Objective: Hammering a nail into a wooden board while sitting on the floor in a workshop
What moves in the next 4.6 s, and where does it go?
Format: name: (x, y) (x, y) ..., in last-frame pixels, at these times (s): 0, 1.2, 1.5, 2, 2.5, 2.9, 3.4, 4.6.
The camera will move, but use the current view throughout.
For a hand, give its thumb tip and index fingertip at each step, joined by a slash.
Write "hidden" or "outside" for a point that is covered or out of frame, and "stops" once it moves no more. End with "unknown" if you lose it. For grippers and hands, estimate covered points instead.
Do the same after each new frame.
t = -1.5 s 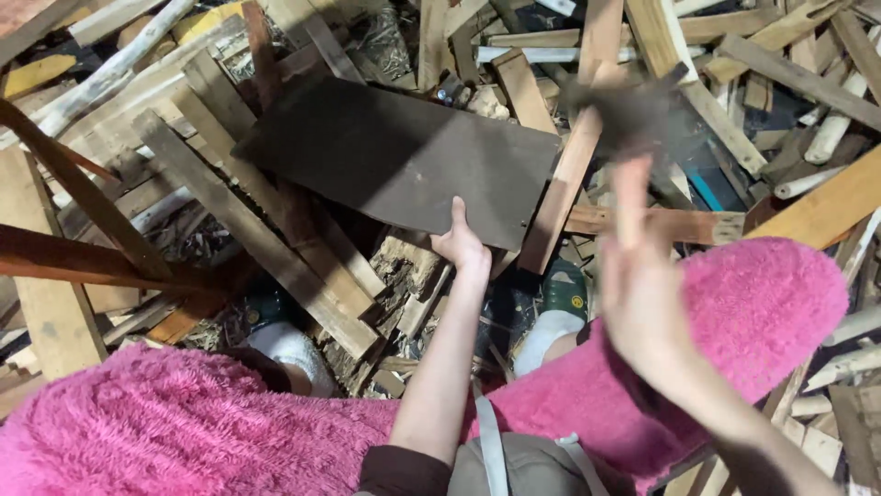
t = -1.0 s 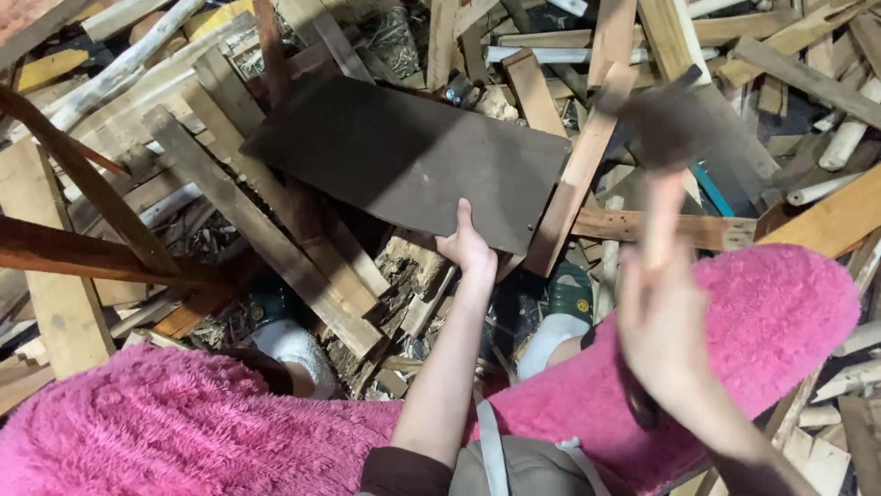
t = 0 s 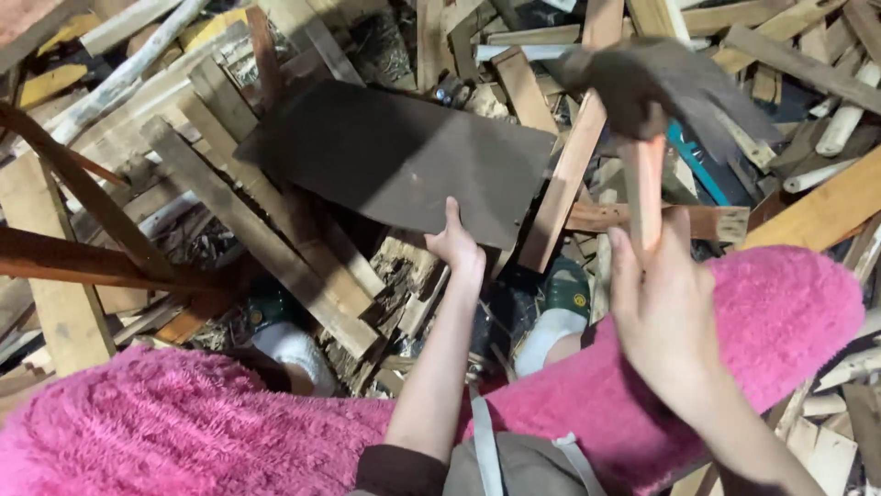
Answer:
claw hammer: (647, 227) (613, 240) (629, 271) (598, 289) (595, 286) (590, 294) (636, 206) (596, 236)
dark brown board: (399, 161) (402, 160) (398, 163) (400, 158) (405, 149) (405, 155) (405, 155) (428, 146)
left hand: (450, 196)/(430, 206) (453, 198)/(433, 207) (451, 195)/(432, 206) (452, 196)/(433, 203) (451, 205)/(439, 209) (449, 192)/(429, 204) (447, 193)/(449, 199) (473, 183)/(468, 185)
right hand: (608, 239)/(626, 223) (586, 257)/(601, 266) (599, 262)/(611, 262) (583, 272)/(582, 282) (583, 291)/(581, 292) (573, 298)/(576, 294) (619, 219)/(626, 213) (527, 225)/(532, 198)

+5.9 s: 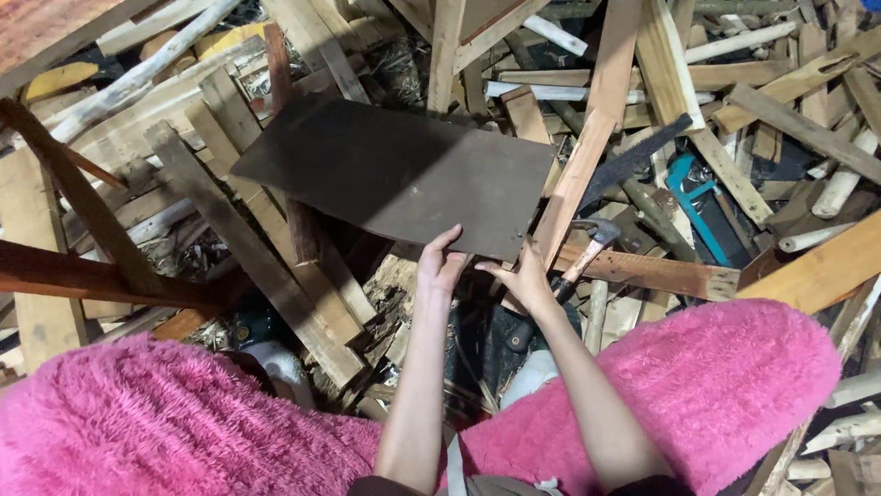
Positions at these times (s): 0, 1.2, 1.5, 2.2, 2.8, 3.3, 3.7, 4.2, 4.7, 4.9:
claw hammer: (571, 274) (642, 277) (598, 328) (617, 320) (601, 313) (588, 325) (580, 326) (583, 302) (616, 219) (590, 247)
left hand: (467, 228)/(460, 218) (453, 231)/(438, 235) (455, 235)/(456, 232) (452, 233)/(452, 240) (456, 230)/(438, 239) (453, 232)/(440, 246) stops
right hand: (480, 267)/(509, 230) (636, 253)/(625, 267) (592, 324)/(599, 277) (610, 324)/(616, 272) (580, 302)/(595, 337) (576, 320)/(573, 329) (579, 312)/(573, 261) (580, 304)/(594, 271) (604, 219)/(617, 222) (583, 246)/(593, 221)

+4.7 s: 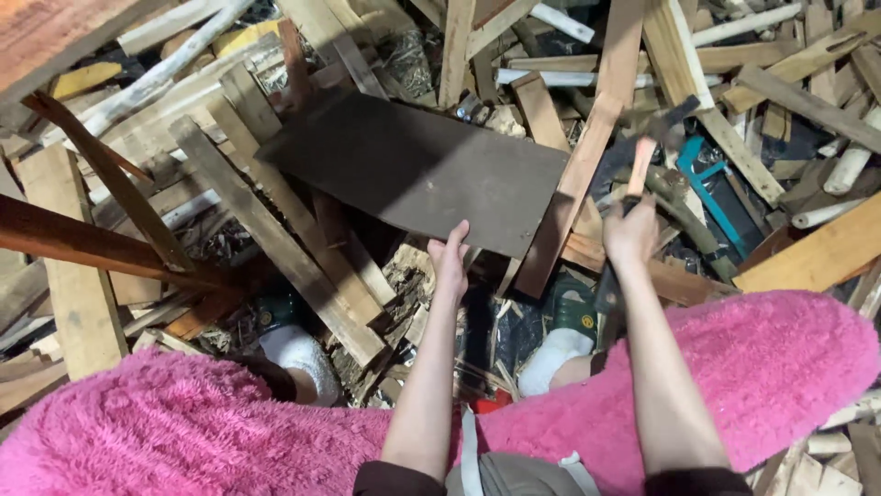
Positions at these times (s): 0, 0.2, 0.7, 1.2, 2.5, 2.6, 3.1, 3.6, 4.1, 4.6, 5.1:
claw hammer: (629, 207) (602, 237) (588, 236) stops
dark brown board: (416, 171) (417, 173) (429, 160) (455, 176) (431, 167) (428, 170) (439, 179) (423, 163) (403, 160) stops
small metal nail: hidden hidden hidden hidden hidden hidden (540, 244) (520, 237) (522, 230) stops
left hand: (464, 222)/(452, 230) (465, 223)/(454, 236) (491, 238)/(467, 258) (362, 329)/(355, 283) (146, 491)/(136, 491) (135, 461)/(124, 461) (548, 239)/(554, 223) (517, 235)/(512, 224) (518, 230)/(513, 221) (522, 231)/(517, 221) (520, 238)/(518, 224)
right hand: (615, 208)/(628, 212) (593, 236)/(604, 211) (541, 208)/(551, 206) (553, 216)/(568, 216) (550, 195)/(553, 212) (545, 208)/(541, 217) (542, 234)/(540, 249) (542, 211)/(536, 216) (534, 205)/(524, 211) stops

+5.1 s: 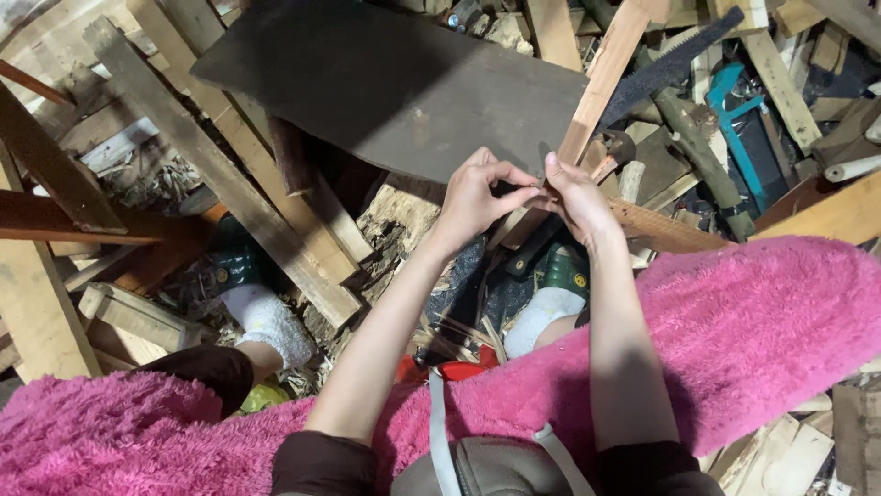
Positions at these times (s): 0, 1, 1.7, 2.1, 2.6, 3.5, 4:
claw hammer: (595, 179) (590, 216) (651, 262) (613, 283) (602, 273) (630, 287) (590, 289)
left hand: (532, 200)/(530, 183) (523, 213)/(520, 201) stops
right hand: (551, 156)/(536, 166) (588, 203)/(590, 209) (631, 235)/(640, 171) (591, 266)/(605, 214) (588, 258)/(589, 208) (606, 264)/(599, 254) (572, 270)/(584, 225)

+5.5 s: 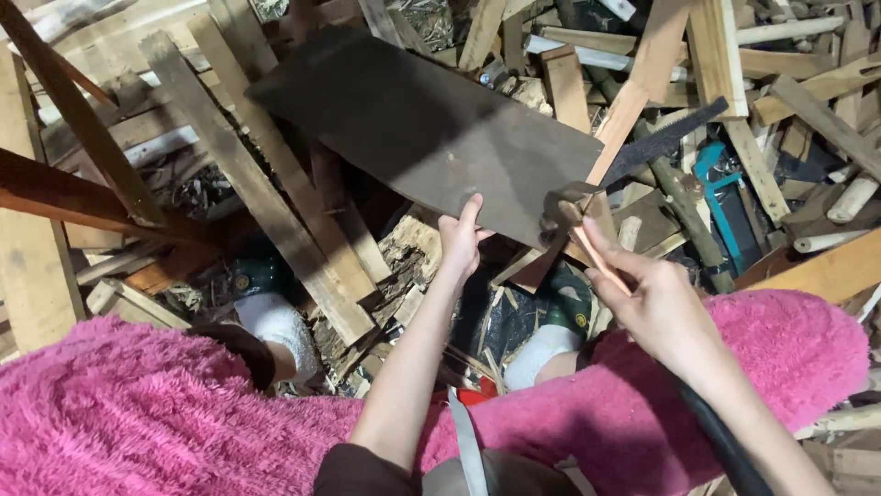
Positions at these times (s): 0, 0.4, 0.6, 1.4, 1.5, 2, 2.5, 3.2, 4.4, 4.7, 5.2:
claw hammer: (637, 303) (639, 309) (638, 305) (634, 326) (654, 320) (665, 311) (648, 312) (629, 332) (629, 333) (624, 342) (621, 338)
left hand: (477, 197)/(483, 215) (475, 198)/(484, 214) (477, 198)/(481, 219) (474, 200)/(483, 212) (474, 200)/(480, 212) (472, 199)/(481, 213) (469, 201)/(464, 216) (468, 202)/(462, 212) (469, 195)/(460, 210) stops
right hand: (597, 280)/(594, 240) (602, 284)/(600, 255) (602, 277)/(598, 247) (600, 285)/(586, 257) (609, 282)/(597, 251) (629, 286)/(628, 245) (601, 285)/(596, 261) (609, 301)/(622, 250) (605, 296)/(620, 266) (598, 308)/(605, 271) (598, 298)/(610, 274)

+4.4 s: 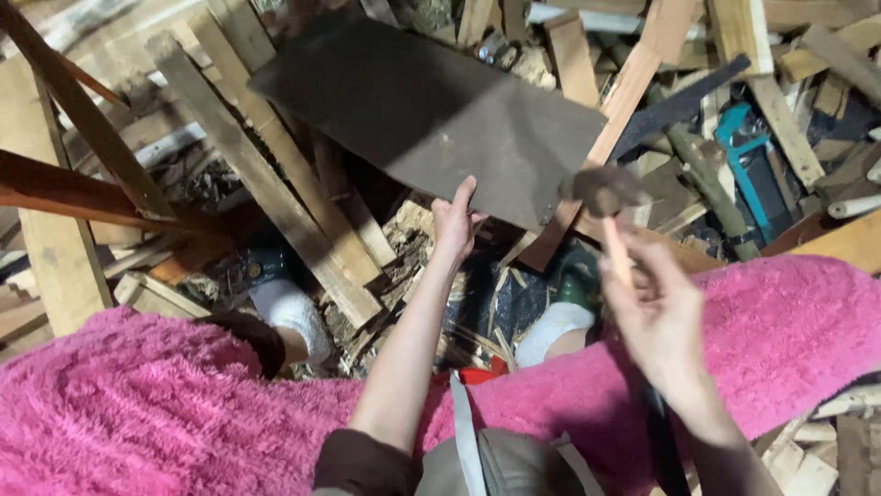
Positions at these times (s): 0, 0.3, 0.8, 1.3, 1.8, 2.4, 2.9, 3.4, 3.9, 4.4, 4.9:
claw hammer: (630, 303) (625, 312) (621, 309) (623, 289) (613, 299) (605, 312) (617, 284) (592, 288) (588, 285) (588, 283) (607, 293)
left hand: (470, 176)/(462, 191) (467, 181)/(460, 194) (467, 176)/(456, 191) (467, 172)/(458, 187) (467, 170)/(459, 183) (467, 173)/(455, 186) (463, 181)/(454, 198) (499, 208)/(487, 198) (530, 216)/(523, 204) (537, 218)/(533, 206) (539, 221)/(536, 208)
right hand: (605, 267)/(618, 235) (597, 280)/(603, 241) (596, 269)/(608, 244) (603, 263)/(618, 227) (599, 269)/(611, 235) (585, 277)/(592, 251) (607, 237)/(623, 200) (582, 234)/(592, 210) (582, 234)/(593, 209) (578, 233)/(592, 204) (587, 267)/(599, 231)

